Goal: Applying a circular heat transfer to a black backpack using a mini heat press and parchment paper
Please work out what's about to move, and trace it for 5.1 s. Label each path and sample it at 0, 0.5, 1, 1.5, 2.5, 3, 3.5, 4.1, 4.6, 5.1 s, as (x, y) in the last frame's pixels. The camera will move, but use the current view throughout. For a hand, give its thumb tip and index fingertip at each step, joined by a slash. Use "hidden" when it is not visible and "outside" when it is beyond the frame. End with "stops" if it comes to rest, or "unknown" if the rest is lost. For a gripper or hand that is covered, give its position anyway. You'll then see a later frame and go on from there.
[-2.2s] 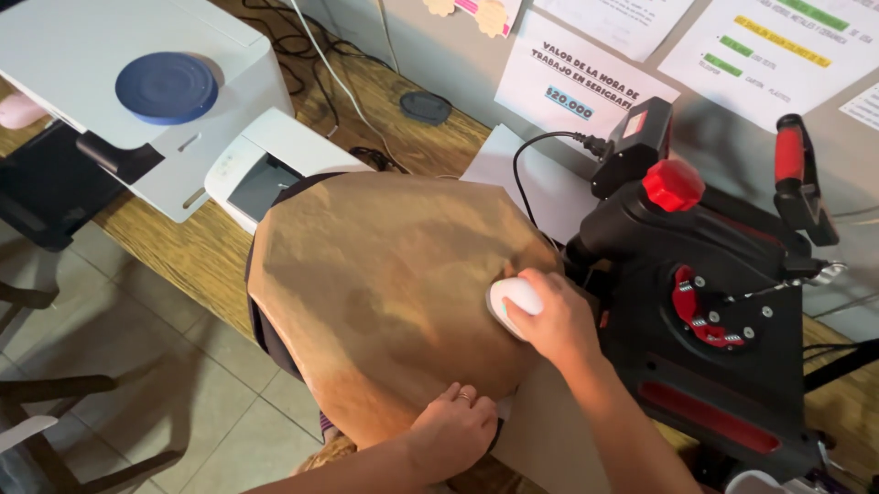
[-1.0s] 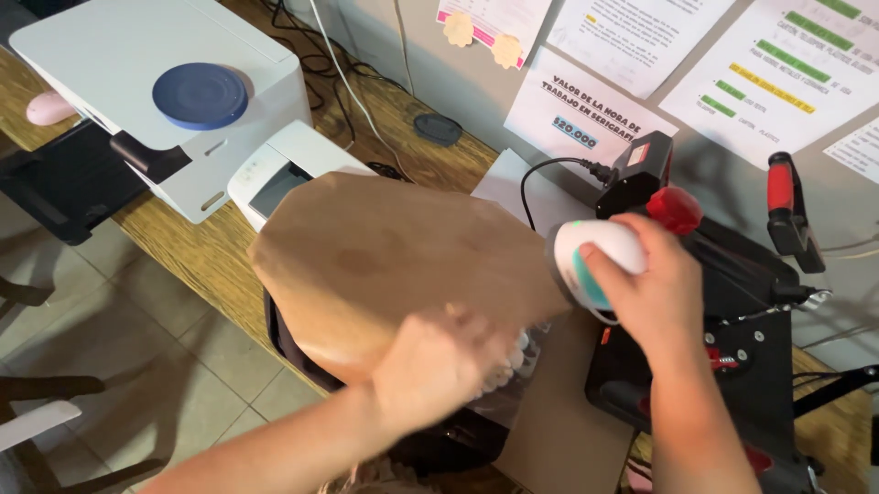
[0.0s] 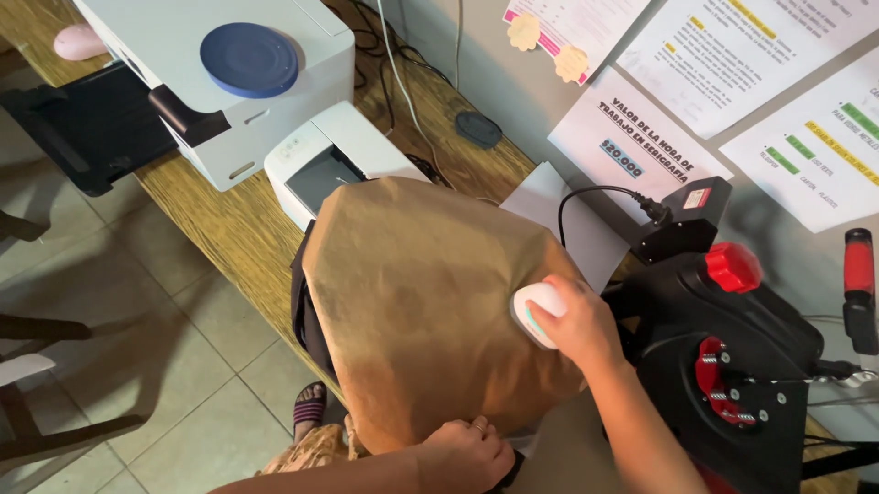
white and teal mini heat press: (541, 313) (490, 357) (499, 304) (532, 276) (483, 294) (595, 371) (576, 484) (580, 485) (580, 485) (588, 484)
brown parchment paper sheet: (437, 305) (447, 304) (439, 308) (437, 313) (443, 317) (433, 304) (463, 248) (435, 151) (374, 180) (364, 179)
left hand: (494, 453)/(502, 444) (494, 445)/(498, 449) (495, 448)/(497, 449) (498, 448)/(499, 452) (445, 487)/(460, 437) (425, 437)/(449, 414) (411, 209)/(444, 192) (436, 179)/(462, 158) (417, 283)/(440, 241) (400, 365)/(413, 339)
right hand: (534, 305)/(546, 282) (483, 365)/(489, 331) (492, 308)/(499, 280) (518, 269)/(534, 244) (472, 292)/(482, 266) (610, 403)/(604, 348) outside outside/(559, 488) outside/(579, 488) (633, 150)/(595, 152)

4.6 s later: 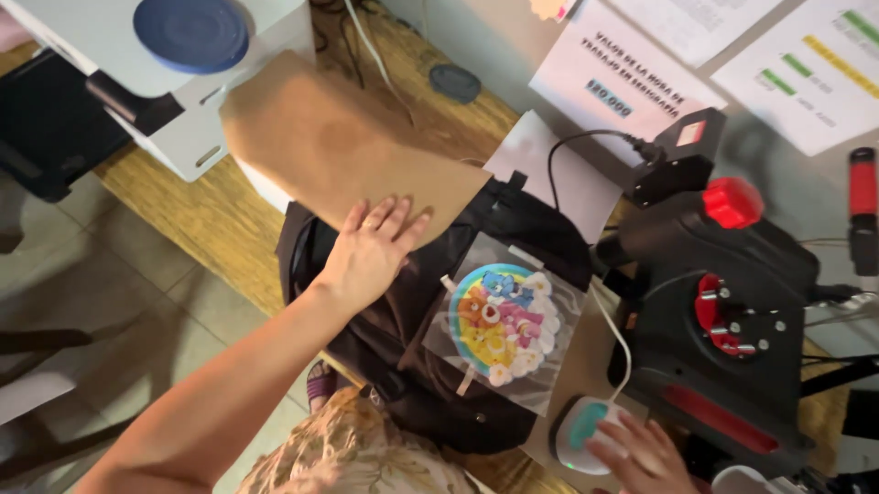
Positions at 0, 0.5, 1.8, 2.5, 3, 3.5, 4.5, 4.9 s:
pink cloth: hidden (729, 490) (602, 452) (450, 332) (463, 313) (477, 336) (474, 334) (480, 373)
left hand: (408, 258)/(426, 212) (399, 344)/(409, 317) (411, 332)/(426, 310) (411, 340)/(433, 300) (414, 336)/(434, 300) stops
right hand: (595, 482)/(587, 438) (625, 98)/(582, 102) (660, 410)/(675, 416) (461, 305)/(458, 279) (498, 283)/(498, 262) (504, 304)/(514, 280) (458, 337)/(470, 298) (519, 342)/(545, 332)

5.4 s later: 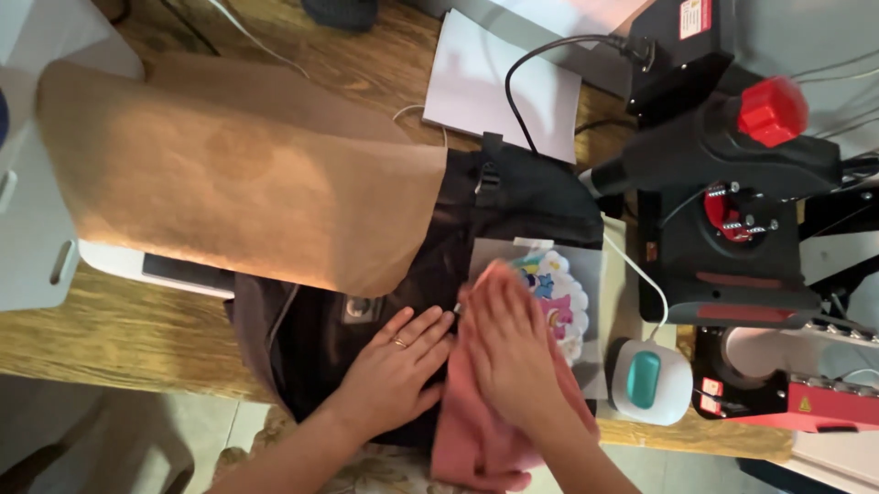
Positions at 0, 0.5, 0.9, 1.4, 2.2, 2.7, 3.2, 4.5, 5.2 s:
pink cloth: (497, 391) (500, 381) (501, 390) (520, 427) (499, 424) (519, 418) (520, 382) (538, 378) (538, 378)
round cartoon bear transfer on clear film: (547, 309) (547, 309) (547, 309) (547, 309) (547, 309) (547, 309) (547, 309) (549, 301) (543, 282)
left hand: (444, 385)/(453, 340) (445, 381)/(453, 337) (446, 382)/(453, 334) (450, 384)/(455, 352) (448, 386)/(453, 356) (448, 383)/(452, 352) (450, 383)/(454, 352) (500, 376)/(526, 358) (494, 371)/(517, 349)
right hand: (474, 338)/(471, 291) (475, 333)/(468, 295) (473, 369)/(465, 327) (516, 420)/(511, 388) (498, 411)/(495, 373) (534, 404)/(544, 361) (561, 319)/(568, 286) (556, 254)/(542, 235) (560, 266)/(542, 257)

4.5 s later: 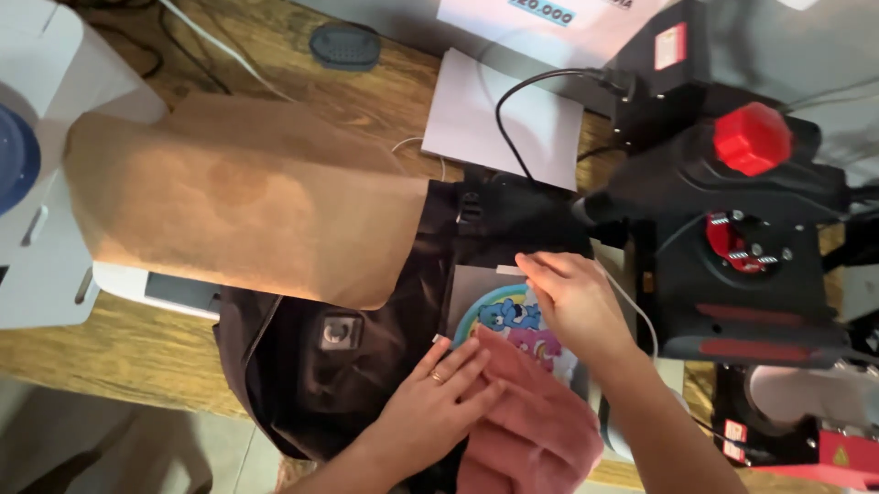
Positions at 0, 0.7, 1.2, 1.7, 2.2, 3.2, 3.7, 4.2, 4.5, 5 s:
pink cloth: (533, 414) (533, 414) (533, 414) (533, 414) (508, 404) (513, 403) (526, 397) stops
round cartoon bear transfer on clear film: (519, 327) (501, 304) (500, 302) (494, 295) (480, 274) (480, 274) (480, 274) (471, 280) (467, 303) (476, 313)
left hand: (474, 404)/(500, 386) (469, 398)/(494, 375) (470, 401)/(495, 375) (471, 398)/(494, 376) (468, 362)/(476, 344) (460, 299)/(467, 269) (457, 301)/(463, 269) (448, 307)/(457, 282) (436, 316)/(453, 301) (432, 314)/(448, 292)
right hand: (533, 278)/(519, 259) (537, 290)/(518, 282) (539, 301)/(520, 286) (533, 298)/(517, 287) (491, 358)/(483, 324) (509, 307)/(495, 287) (551, 309)/(537, 281) (519, 301)/(519, 272) (494, 319)/(482, 299) (498, 323)/(486, 308)

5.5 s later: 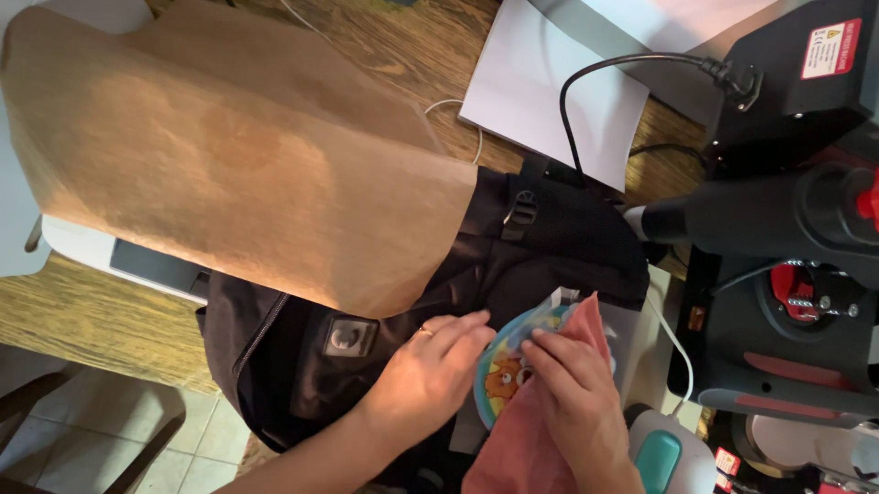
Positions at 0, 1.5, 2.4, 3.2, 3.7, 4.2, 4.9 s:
pink cloth: (533, 419) (511, 439) (521, 439) (512, 446) (514, 448) stops
left hand: (472, 347)/(489, 332) (452, 364)/(471, 339) (477, 371)/(467, 336) (457, 381)/(474, 361) (459, 380)/(477, 362) (475, 389)/(461, 363) (459, 380)/(466, 380)
right hand: (538, 363)/(527, 343) (503, 365)/(486, 340) (540, 371)/(545, 342) (507, 357)/(497, 347) (508, 361)/(499, 349) stops

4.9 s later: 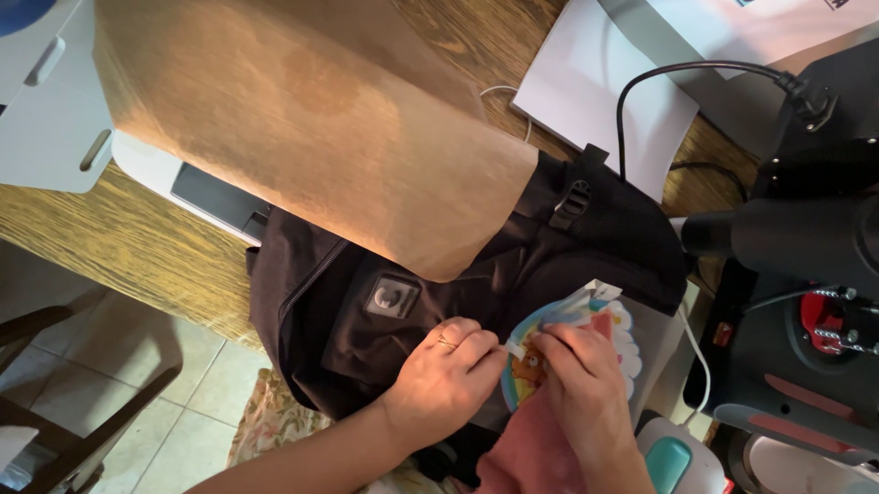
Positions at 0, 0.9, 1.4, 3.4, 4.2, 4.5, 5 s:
pink cloth: (538, 432) (542, 416) (539, 421) (592, 440) stops
right hand: (545, 344)/(537, 336) (537, 368)/(531, 338) (527, 355)/(516, 330) outside/(499, 483) (543, 408)/(527, 376) (546, 405)/(533, 376) (559, 404)/(546, 374)

